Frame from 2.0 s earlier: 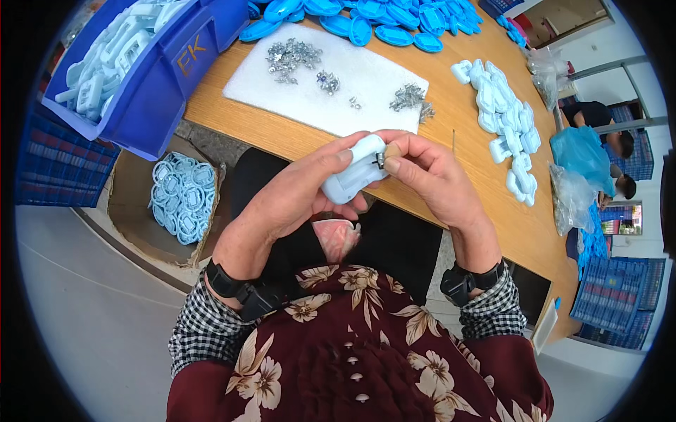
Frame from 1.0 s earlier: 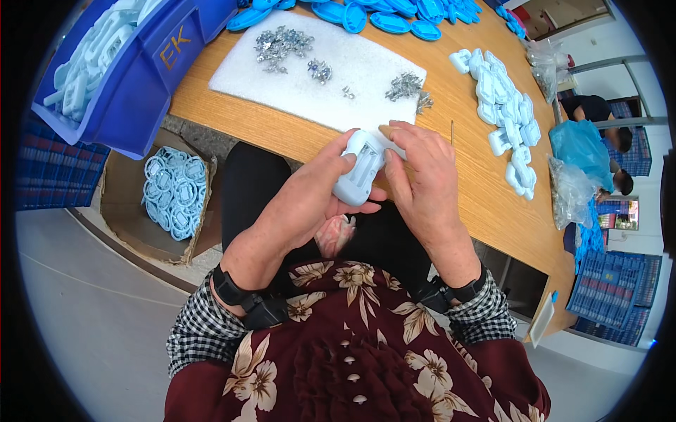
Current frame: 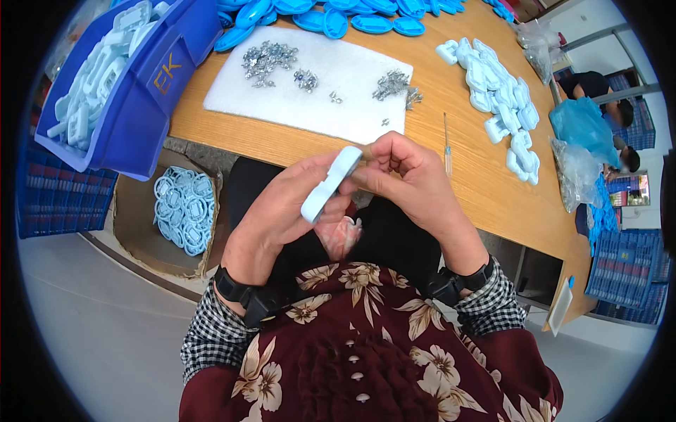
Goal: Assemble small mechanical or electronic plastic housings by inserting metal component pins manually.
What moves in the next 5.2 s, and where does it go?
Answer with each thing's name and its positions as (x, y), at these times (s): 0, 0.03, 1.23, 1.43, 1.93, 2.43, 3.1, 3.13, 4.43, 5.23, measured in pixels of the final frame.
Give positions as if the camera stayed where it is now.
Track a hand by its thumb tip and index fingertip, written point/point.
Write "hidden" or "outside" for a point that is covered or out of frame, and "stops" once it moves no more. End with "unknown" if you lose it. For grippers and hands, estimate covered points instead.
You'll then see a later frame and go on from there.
light blue plastic battery housing: (331, 185) (332, 183) (308, 117) (296, 115) (289, 115) (282, 115) (247, 112) (248, 112) (288, 117) (307, 122)
left hand: (331, 163)/(364, 160) (331, 163)/(364, 162) (323, 113)/(315, 80) (310, 107)/(301, 77) (305, 112)/(300, 104) (299, 111)/(291, 101) (253, 115)/(260, 91) (256, 116)/(261, 92) (303, 113)/(295, 112) (317, 116)/(316, 110)
right hand: (362, 175)/(364, 162) (363, 172)/(365, 162) (484, 169)/(476, 172) (492, 182)/(484, 186) (488, 190)/(483, 192) stops

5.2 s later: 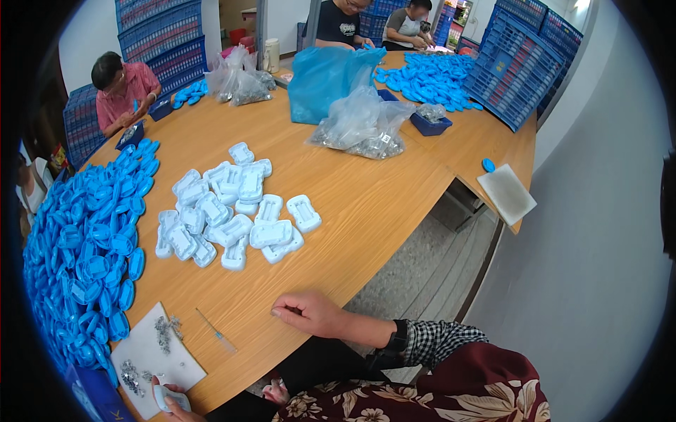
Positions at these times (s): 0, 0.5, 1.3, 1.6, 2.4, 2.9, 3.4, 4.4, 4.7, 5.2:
light blue plastic battery housing: (169, 399) (175, 404) (189, 395) (180, 396) (177, 392) (185, 391) (194, 397) (200, 392) (204, 387) (178, 402)
small metal battery contact: hidden hidden hidden (162, 363) (177, 385) (189, 376) (190, 378) (193, 375) (195, 374) (188, 365)
left hand: (165, 397)/(167, 383) (173, 402)/(162, 382) (197, 397)/(179, 380) (186, 392)/(176, 376) (179, 384)/(167, 367) (178, 385)/(176, 365) (161, 390)/(176, 365) (179, 388)/(189, 367) (184, 384)/(193, 365) (160, 402)/(163, 376)
right hand: (276, 315)/(279, 314) (238, 309)/(244, 306) (164, 365)/(160, 363) (161, 361)/(163, 359) (186, 386)/(188, 379) (194, 380)/(199, 377) (196, 383)/(193, 376) (201, 379)/(201, 376) (201, 376)/(198, 368) (194, 370)/(191, 357)

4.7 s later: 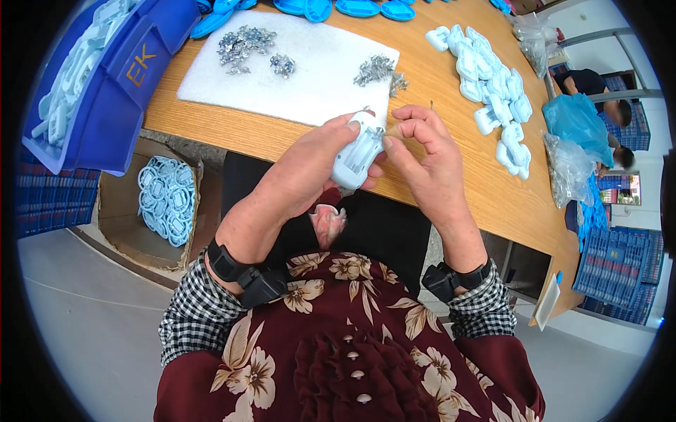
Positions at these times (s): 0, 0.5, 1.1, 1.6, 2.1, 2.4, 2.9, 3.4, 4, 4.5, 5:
light blue plastic battery housing: (358, 151) (300, 126) (277, 132) (294, 126) (307, 123) (311, 127) (338, 146) (353, 146) stops
small metal battery contact: (380, 134) (380, 120) (372, 108) (345, 113) (344, 129) (350, 132) (362, 125) (375, 128) (369, 127) hidden hidden
left hand: (353, 125)/(372, 124) (286, 99)/(321, 89) (252, 105)/(291, 89) (306, 120)/(313, 92) (332, 122)/(328, 92) (328, 117)/(332, 94) (318, 108)/(358, 108) (338, 112)/(368, 117) (341, 113)/(370, 121) (343, 112)/(372, 130) (347, 115)/(373, 117)
right hand: (390, 143)/(396, 135) (388, 131)/(394, 119) (383, 111)/(384, 106) (354, 121)/(363, 111) (354, 133)/(361, 124) (356, 133)/(358, 132) (371, 130)/(380, 121) (379, 135)/(389, 128) (378, 137)/(386, 132) (372, 133)/(374, 124) (386, 122)/(382, 108)

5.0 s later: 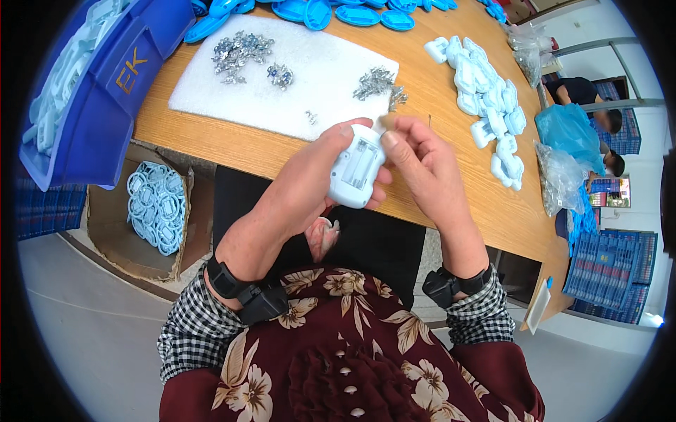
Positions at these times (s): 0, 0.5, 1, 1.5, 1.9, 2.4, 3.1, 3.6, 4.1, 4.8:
light blue plastic battery housing: (357, 166) (358, 184) (330, 185) (231, 173) (219, 166) (205, 151) (273, 153) (304, 165) (309, 166) (311, 175)
small metal battery contact: hidden hidden hidden hidden hidden (246, 89) (300, 122) (315, 137) hidden hidden
left hand: (348, 131)/(373, 132) (355, 158)/(369, 140) (329, 156)/(366, 167) (218, 150)/(247, 127) (224, 155)/(239, 120) (215, 133)/(230, 110) (248, 118)/(291, 111) (280, 121)/(323, 124) (287, 125)/(326, 128) (296, 132)/(329, 135)
right hand: (388, 140)/(383, 124) (388, 157)/(378, 151) (364, 166)/(362, 156) (275, 87)/(274, 79) (263, 83)/(267, 79) (245, 87)/(253, 90) (307, 124)/(314, 121) (323, 142)/(326, 134) (344, 157)/(332, 137) (336, 158)/(343, 153)

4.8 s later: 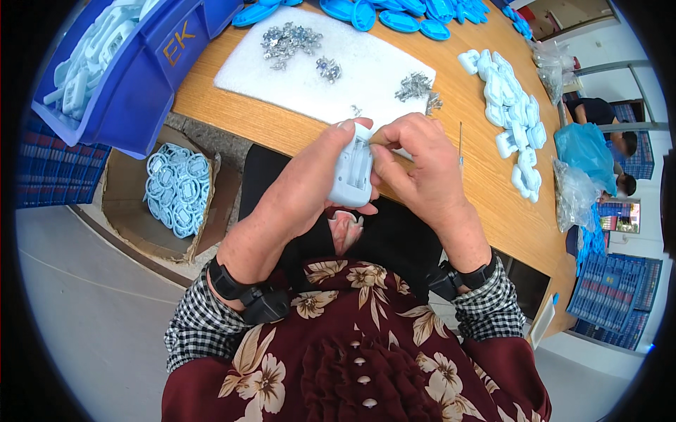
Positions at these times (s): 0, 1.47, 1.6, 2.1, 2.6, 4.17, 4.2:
light blue plastic battery housing: (353, 166) (366, 182) (348, 177) (336, 164) (303, 154) hidden hidden
left hand: (345, 122)/(371, 130) (365, 158)/(377, 132) (356, 148)/(380, 137) (341, 132)/(380, 144) (317, 130)/(347, 120) (374, 145)/(380, 114) (384, 171)/(389, 143)
right hand: (381, 151)/(388, 146) (398, 159)/(385, 149) (388, 163)/(381, 150) (391, 144)/(379, 141) (414, 150)/(405, 143) (476, 176)/(468, 174) (475, 175)/(467, 174)

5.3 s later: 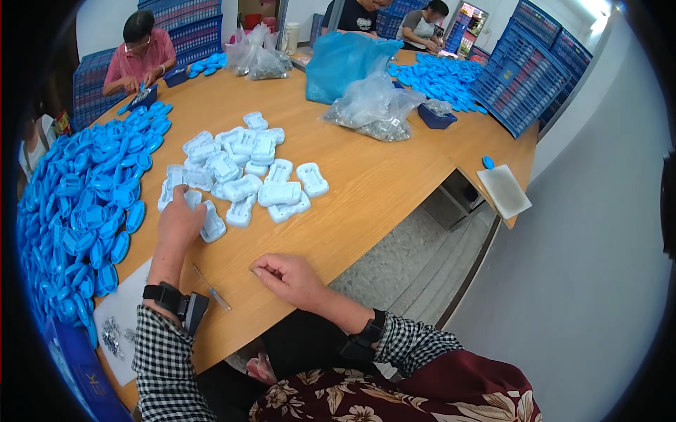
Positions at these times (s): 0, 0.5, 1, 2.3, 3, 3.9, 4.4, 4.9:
light blue plastic battery housing: (191, 200) (199, 274) (198, 369) (157, 363) (149, 357) (185, 365) (190, 359) (193, 358)
small metal battery contact: hidden hidden hidden (160, 341) (163, 338) (178, 351) (178, 344) hidden
left hand: (200, 205)/(185, 186) (203, 282)/(196, 260) (180, 362)/(201, 341) (139, 354)/(149, 331) (121, 353)/(132, 324) (160, 357)/(178, 333) (169, 353)/(184, 334) (171, 353)/(187, 337)
right hand: (260, 271)/(261, 270) (269, 259)/(269, 257) (167, 302)/(163, 295) (162, 343)/(163, 337) (166, 342)/(164, 336) (181, 353)/(180, 349) (183, 345)/(178, 339) (191, 349)/(178, 348)

